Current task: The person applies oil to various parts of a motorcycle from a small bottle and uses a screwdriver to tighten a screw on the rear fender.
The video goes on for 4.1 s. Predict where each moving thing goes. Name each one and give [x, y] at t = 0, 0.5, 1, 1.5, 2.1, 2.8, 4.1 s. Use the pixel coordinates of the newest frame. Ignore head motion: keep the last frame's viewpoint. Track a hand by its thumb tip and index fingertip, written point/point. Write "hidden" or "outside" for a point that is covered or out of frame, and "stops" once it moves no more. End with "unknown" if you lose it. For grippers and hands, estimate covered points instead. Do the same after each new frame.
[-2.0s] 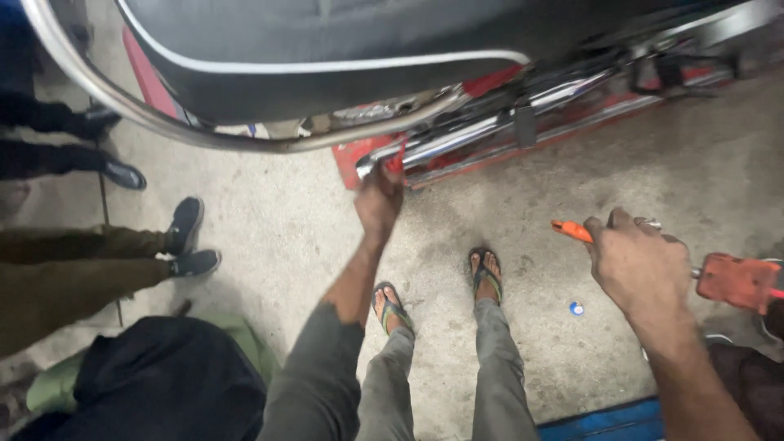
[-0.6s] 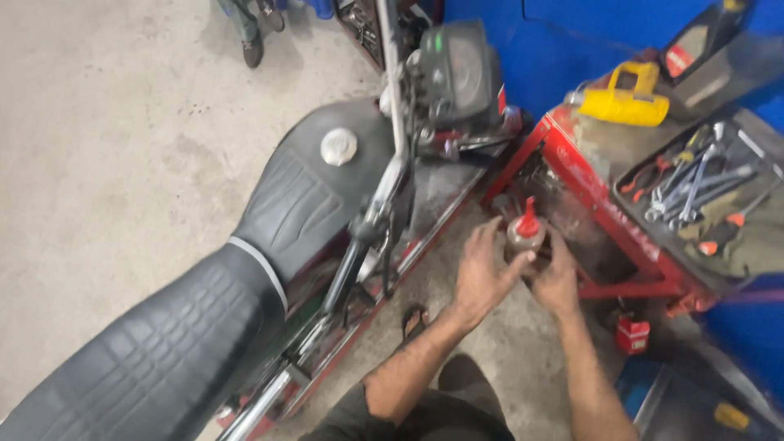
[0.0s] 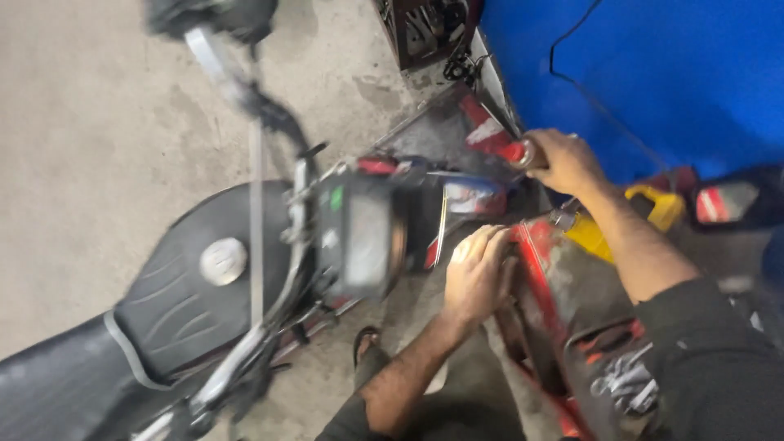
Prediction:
small oil bottle with red nozzle: [527, 153] [535, 173] [528, 196] [524, 195] [494, 225] [485, 159] [373, 423]
left hand: [515, 258]/[510, 230] [492, 239]/[485, 205] [504, 259]/[499, 224] [517, 250]/[506, 217] [501, 255]/[482, 233] [487, 242]/[475, 211] outside
right hand: [526, 174]/[527, 134] [541, 189]/[538, 162] [533, 202]/[538, 190] [534, 193]/[535, 191] [506, 228]/[501, 217] [485, 185]/[485, 156] outside/[380, 412]

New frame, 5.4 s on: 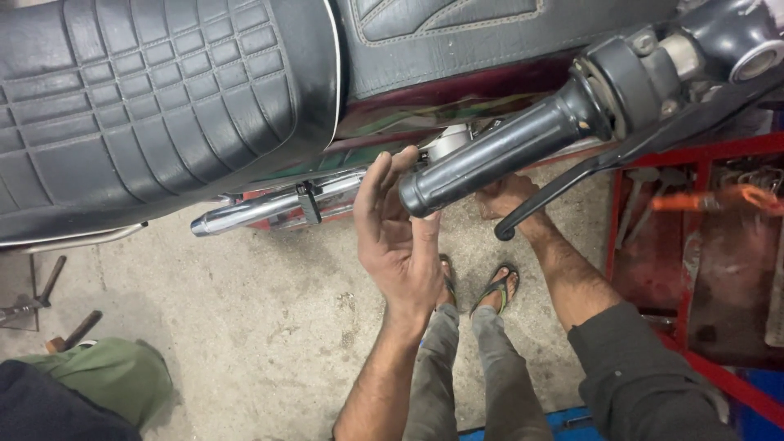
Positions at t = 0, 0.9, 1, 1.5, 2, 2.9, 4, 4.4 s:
small oil bottle with red nozzle: hidden hidden hidden [492, 203] [511, 274] [633, 245] outside outside
chrome motorcycle handlebar with black grips: [760, 31] [739, 44] [735, 45] [756, 24] outside outside outside outside
left hand: [430, 202]/[378, 157] [444, 209]/[405, 168] [444, 209]/[406, 168] [449, 209]/[413, 160] [464, 229]/[418, 165] unknown
right hand: [474, 191]/[497, 195] [471, 190]/[490, 192] [472, 194]/[492, 196] [478, 213]/[491, 207] [496, 284]/[515, 272] [639, 270]/[657, 257] outside outside

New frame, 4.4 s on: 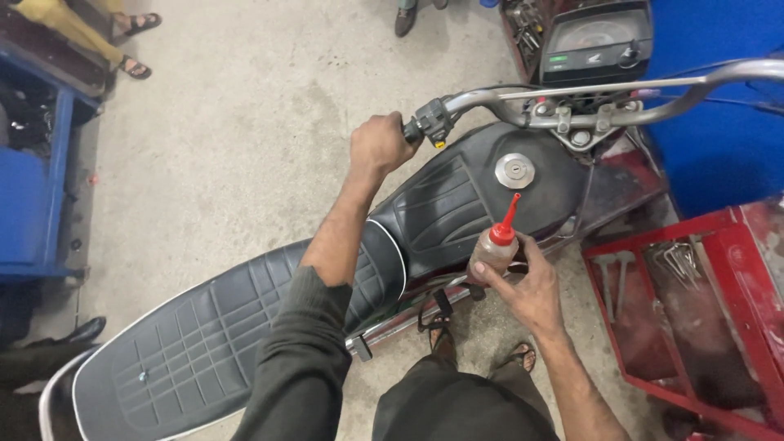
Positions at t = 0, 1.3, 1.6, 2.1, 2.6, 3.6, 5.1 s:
small oil bottle with red nozzle: [494, 254] [615, 236] [622, 246] [610, 258] [594, 272] [557, 316] [678, 401]
chrome motorcycle handlebar with black grips: [584, 120] [568, 124] [569, 120] [572, 118] [570, 116] hidden [578, 117]
left hand: [416, 144]/[400, 134] [630, 266]/[611, 213] [635, 278]/[621, 226] [622, 291]/[609, 238] [605, 306]/[593, 248] [567, 349]/[559, 293] outside/[645, 391]
right hand: [474, 265]/[506, 234] outside outside outside outside unknown

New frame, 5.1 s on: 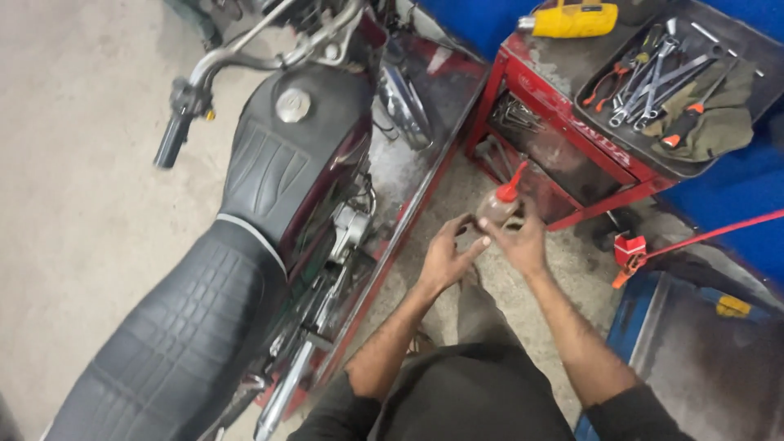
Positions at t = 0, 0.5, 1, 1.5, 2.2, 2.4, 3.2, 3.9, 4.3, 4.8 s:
small oil bottle with red nozzle: [500, 206] [585, 44] [583, 36] [583, 36] hidden hidden hidden hidden hidden hidden
screwdriver with yellow and black handle: [647, 47] [647, 47] [647, 47] [569, 131] [381, 372] [348, 420] outside outside outside outside
left hand: [489, 235]/[467, 212] [548, 103]/[537, 99] [549, 92]/[541, 93] [500, 157]/[493, 152] [382, 381]/[384, 377] [329, 410]/[334, 402] outside outside outside outside
right hand: [480, 218]/[509, 192] [566, 48]/[602, 30] [628, 66]/[645, 66] [574, 143]/[567, 151] [367, 381]/[372, 369] [321, 417]/[336, 401] outside outside outside outside

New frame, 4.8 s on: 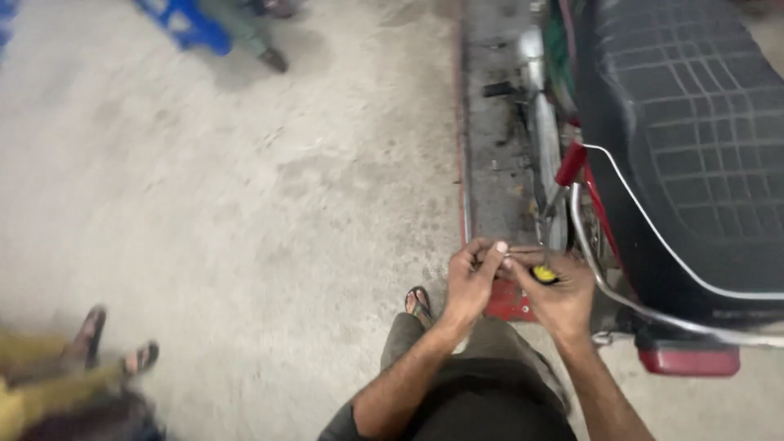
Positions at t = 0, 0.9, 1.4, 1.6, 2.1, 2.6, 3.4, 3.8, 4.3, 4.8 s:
screwdriver with yellow and black handle: [544, 271] [501, 276] [507, 300] [504, 304] [503, 309] [488, 293] [508, 333] [515, 338] [534, 334] [542, 328]
small silver screw: [507, 254] [497, 264] [504, 288] [501, 290] [499, 297] [488, 282] [515, 321] [528, 327] [550, 322] [552, 315]
left hand: [505, 241]/[509, 248] [499, 259]/[496, 266] [507, 287]/[501, 288] [504, 289]/[502, 291] [499, 295]/[499, 297] [494, 235]/[492, 235] [534, 299]/[544, 294] [556, 314]/[570, 314] [554, 309]/[563, 313] [553, 308]/[563, 312]
right hand: [503, 258]/[508, 256] [493, 266]/[495, 267] [501, 286]/[506, 290] [500, 290]/[503, 293] [495, 292]/[500, 298] [484, 279]/[491, 281] [513, 320]/[516, 324] [523, 326]/[528, 329] [545, 320]/[549, 324] [551, 315]/[553, 316]

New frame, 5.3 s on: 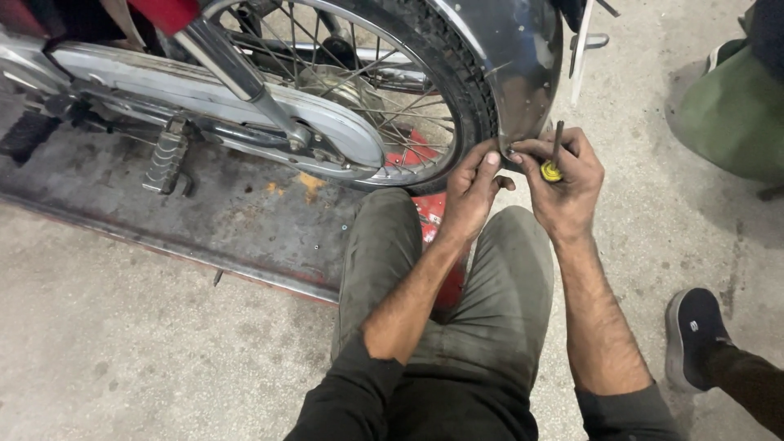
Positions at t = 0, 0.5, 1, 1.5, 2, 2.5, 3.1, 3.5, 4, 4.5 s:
screwdriver with yellow and black handle: [552, 170] [553, 166] [560, 153] [560, 181] [471, 233] [408, 247] [426, 257] [476, 260] [494, 272] [502, 271]
small metal nut: hidden hidden hidden hidden hidden [342, 232] [381, 211] [421, 189] [501, 140] hidden
left hand: [494, 154]/[505, 136] [493, 157]/[504, 137] [499, 159]/[503, 134] [492, 144]/[499, 130] [407, 203]/[400, 198] [336, 239]/[335, 231] [343, 232]/[337, 225] [415, 184]/[413, 186] [497, 143]/[493, 139] [504, 141]/[497, 137]
right hand: [514, 149]/[516, 143] [515, 145]/[517, 142] [512, 138]/[544, 138] [531, 156]/[537, 166] [447, 214]/[448, 221] [384, 238]/[386, 247] [404, 250]/[406, 255] [454, 245]/[455, 251] [476, 254]/[475, 261] [481, 252]/[480, 258]

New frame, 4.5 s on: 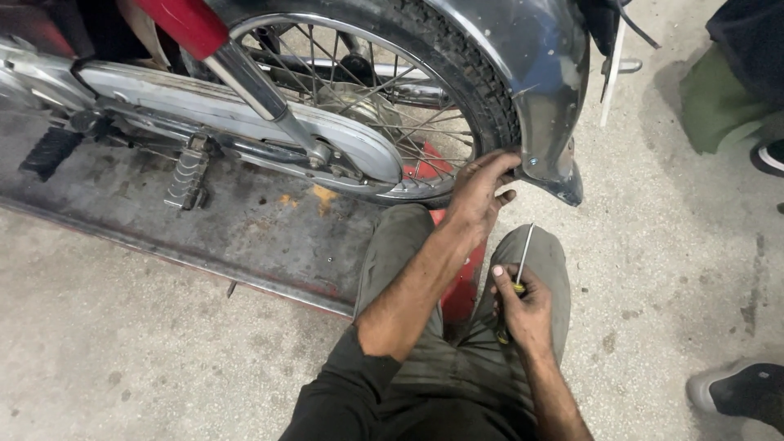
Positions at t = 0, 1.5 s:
screwdriver with yellow and black handle: [518, 288] [477, 285]
left hand: [522, 159]/[513, 155] [323, 268]/[322, 261]
right hand: [498, 268]/[496, 274] [457, 270]/[456, 277]

